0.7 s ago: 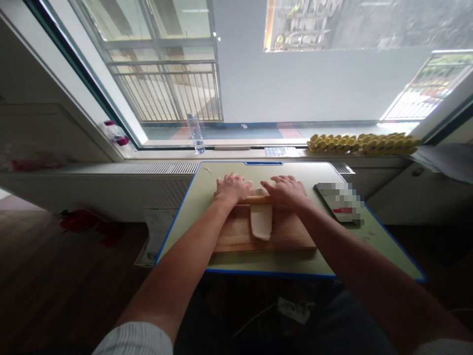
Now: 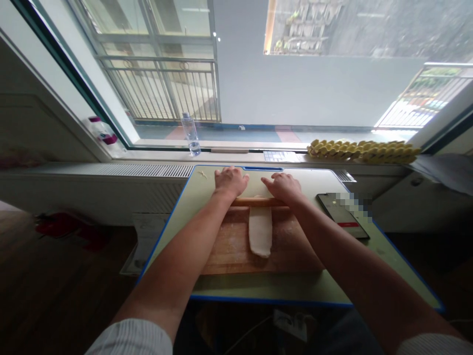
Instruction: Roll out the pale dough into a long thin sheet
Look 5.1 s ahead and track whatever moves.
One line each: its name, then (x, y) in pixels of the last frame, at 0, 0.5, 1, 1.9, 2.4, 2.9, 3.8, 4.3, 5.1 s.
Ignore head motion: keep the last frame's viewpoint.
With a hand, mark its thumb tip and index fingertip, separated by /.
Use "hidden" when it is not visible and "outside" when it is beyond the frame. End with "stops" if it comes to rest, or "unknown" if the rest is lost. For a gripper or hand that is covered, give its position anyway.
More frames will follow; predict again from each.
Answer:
wooden rolling pin: (259, 202) (258, 203) (258, 209) (260, 252) (262, 250) (278, 207) (297, 210) (257, 202) (267, 221)
strip of pale dough: (260, 228) (260, 228) (260, 228) (260, 228) (260, 228) (261, 230) (273, 240) (269, 244) (269, 244)
left hand: (248, 174)/(241, 176) (248, 179)/(242, 181) (251, 187)/(245, 188) (245, 248)/(244, 229) (244, 250)/(245, 233) (260, 269)/(265, 261) (285, 269)/(282, 269) (243, 183)/(240, 188) (248, 206)/(245, 214)
right hand: (263, 177)/(272, 179) (264, 180)/(271, 184) (266, 189)/(274, 185) (273, 275)/(280, 245) (284, 266)/(284, 246) (301, 222)/(300, 214) (309, 229)/(313, 230) (277, 210)/(278, 207) (288, 227)/(293, 221)

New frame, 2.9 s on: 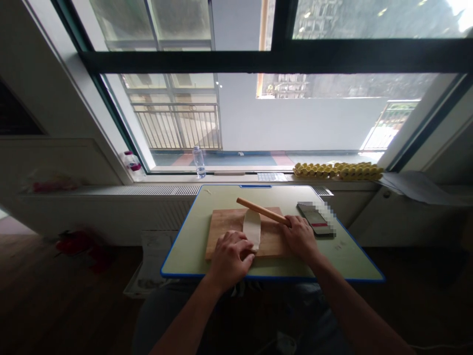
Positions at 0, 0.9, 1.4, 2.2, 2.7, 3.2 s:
wooden rolling pin: (267, 213) (280, 215) (250, 209) (257, 222) (257, 223) (258, 226)
strip of pale dough: (252, 228) (260, 233) stops
left hand: (251, 254)/(254, 248) (266, 248)/(265, 250) (239, 195)/(237, 199) (243, 211)/(241, 218) (245, 211)/(247, 207) (244, 217)/(245, 216)
right hand: (284, 223)/(284, 218) (289, 228)/(294, 230) (265, 214)/(266, 212) (273, 227)/(276, 221) (267, 213)/(267, 214) (273, 220)/(277, 213)

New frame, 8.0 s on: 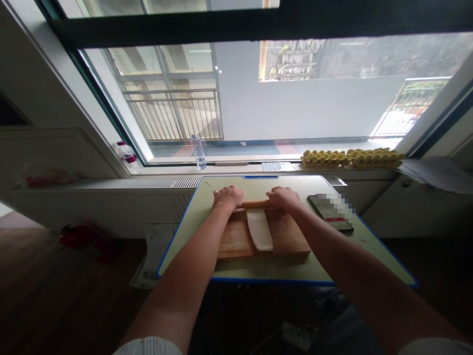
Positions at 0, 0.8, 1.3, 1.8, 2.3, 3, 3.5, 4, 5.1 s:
wooden rolling pin: (256, 204) (255, 203) (255, 206) (258, 217) (258, 230) (257, 219) (255, 209) (254, 203) (256, 208)
left hand: (239, 190)/(237, 195) (240, 191)/(236, 193) (240, 196)/(239, 196) (244, 208)/(241, 206) (245, 236)/(240, 221) (244, 212)/(240, 205) (243, 198)/(241, 198) (242, 190)/(240, 190) (244, 197)/(242, 199)
right hand: (269, 193)/(270, 197) (267, 190)/(271, 195) (272, 197)/(271, 200) (274, 212)/(277, 206) (281, 243)/(285, 222) (270, 216)/(279, 204) (264, 211)/(263, 201) unknown

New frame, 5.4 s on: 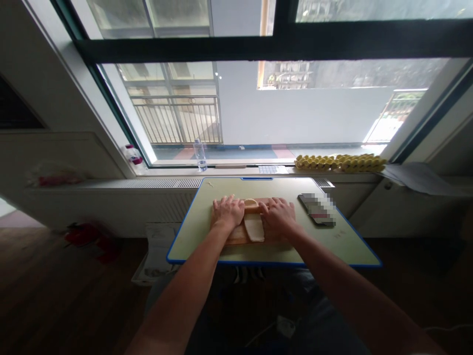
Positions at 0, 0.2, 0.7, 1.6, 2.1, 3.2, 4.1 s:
wooden rolling pin: (252, 210) (253, 215) (253, 225) (252, 209) (251, 205) (249, 200) (249, 200)
left hand: (243, 202)/(241, 201) (243, 210)/(240, 203) (244, 234)/(240, 216) (242, 202)/(240, 200) (242, 196)/(239, 195) (240, 192)/(238, 190) (239, 190)/(237, 187)
right hand: (261, 206)/(264, 203) (264, 213)/(272, 203) (270, 238)/(275, 218) (257, 202)/(263, 201) (257, 198)/(257, 200) (253, 190)/(258, 188) (253, 189)/(259, 190)

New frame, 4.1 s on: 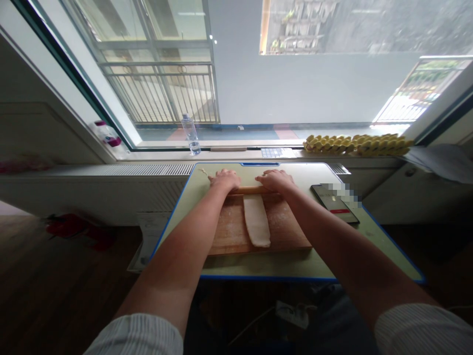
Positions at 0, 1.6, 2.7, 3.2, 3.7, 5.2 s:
wooden rolling pin: (251, 190) (252, 198) (250, 190) (251, 192) (253, 198) (253, 204)
left hand: (239, 178)/(236, 175) (238, 186)/(236, 189) (239, 176)/(236, 177) (238, 179)/(237, 179) (242, 188)/(239, 186) (235, 182)/(231, 184)
right hand: (256, 177)/(263, 178) (262, 190)/(263, 191) (258, 177)/(263, 175) (258, 179)/(265, 172) unknown

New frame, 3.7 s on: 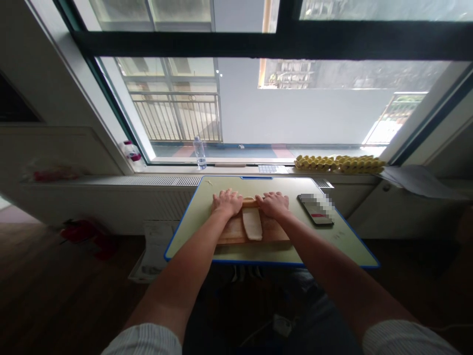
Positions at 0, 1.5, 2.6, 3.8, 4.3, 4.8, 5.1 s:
wooden rolling pin: (251, 204) (250, 210) (250, 207) (252, 215) (252, 214) (251, 211) (250, 207)

